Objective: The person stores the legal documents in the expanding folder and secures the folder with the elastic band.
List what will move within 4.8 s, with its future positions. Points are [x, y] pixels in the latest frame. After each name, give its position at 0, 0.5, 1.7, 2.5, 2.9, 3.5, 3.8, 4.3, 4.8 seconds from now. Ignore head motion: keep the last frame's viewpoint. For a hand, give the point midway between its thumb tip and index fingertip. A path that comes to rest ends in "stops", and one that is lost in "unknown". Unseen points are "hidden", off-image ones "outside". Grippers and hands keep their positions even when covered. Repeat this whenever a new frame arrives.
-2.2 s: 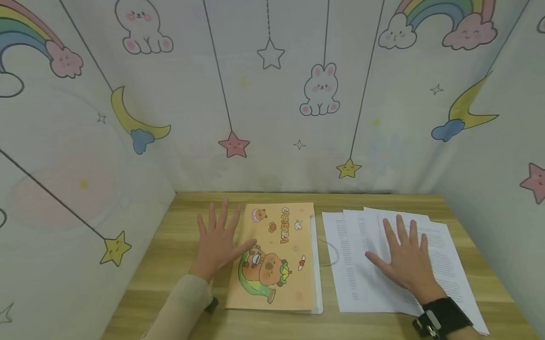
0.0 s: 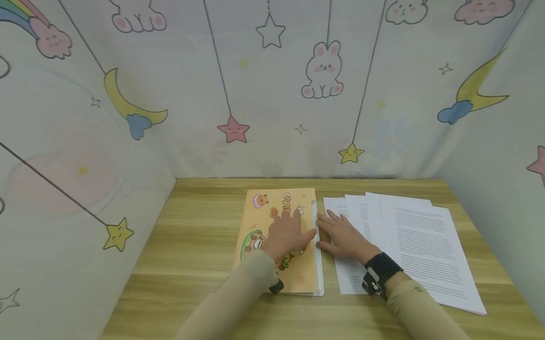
left hand: [301, 219] [303, 224] [304, 230] [308, 226] [306, 225] [307, 229] [304, 227] [300, 215] [292, 209]

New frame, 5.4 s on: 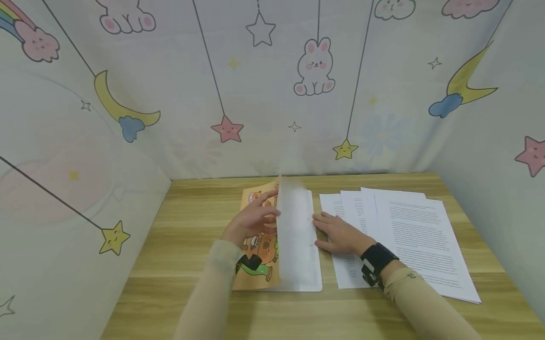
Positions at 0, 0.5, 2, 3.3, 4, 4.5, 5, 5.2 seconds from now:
left hand: [275, 200] [267, 198] stops
right hand: [308, 230] [306, 229] [382, 217] [435, 245] [434, 244] [432, 243] [435, 243] [436, 242]

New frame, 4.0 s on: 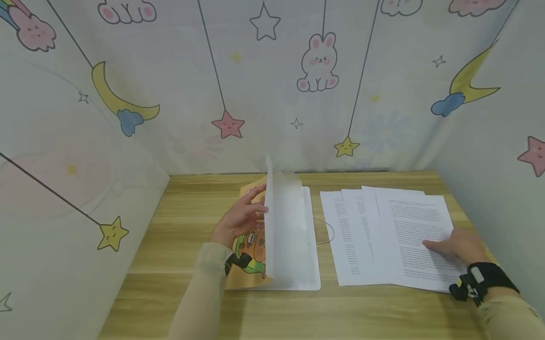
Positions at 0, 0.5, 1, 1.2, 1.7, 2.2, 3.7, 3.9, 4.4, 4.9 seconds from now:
white printed document: [422, 241] [422, 240] [422, 240] [421, 240] [420, 240] [425, 242] [417, 226] [409, 222] [395, 209] [366, 202]
right hand: [433, 242] [432, 242] [435, 242] [436, 240] [434, 242] [448, 243] [441, 219] [432, 215] [417, 205] [388, 196]

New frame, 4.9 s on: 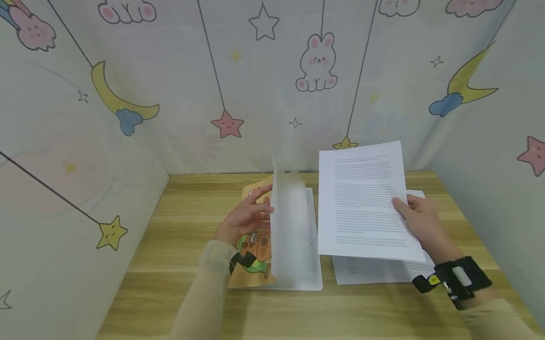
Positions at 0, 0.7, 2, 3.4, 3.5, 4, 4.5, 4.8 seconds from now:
white printed document: [364, 201] [333, 209] [316, 220] [307, 220] [306, 219] [305, 217] [305, 215] [301, 216]
right hand: [386, 195] [352, 199] [337, 204] [332, 213] [331, 213] [332, 210] [334, 208] [329, 210]

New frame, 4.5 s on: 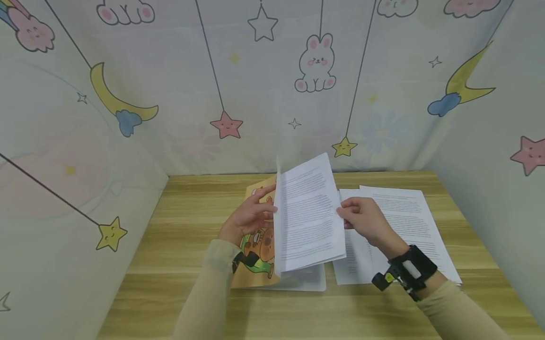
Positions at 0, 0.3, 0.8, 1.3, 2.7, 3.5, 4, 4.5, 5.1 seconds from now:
white printed document: [304, 215] [300, 216] [296, 216] [294, 216] [296, 215] [294, 215] [296, 215] [294, 216] [291, 216]
right hand: [333, 209] [328, 210] [321, 212] [318, 213] [319, 211] [311, 210] [314, 210] [308, 212] [302, 211]

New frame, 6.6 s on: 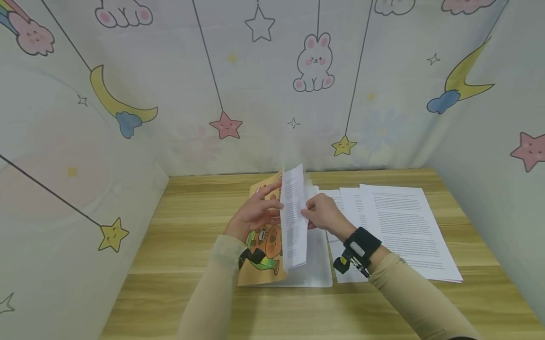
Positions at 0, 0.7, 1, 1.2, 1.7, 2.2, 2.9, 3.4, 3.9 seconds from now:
right hand: [296, 213] [303, 209] [310, 205] [319, 203] [352, 205] [391, 214] [421, 234] stops

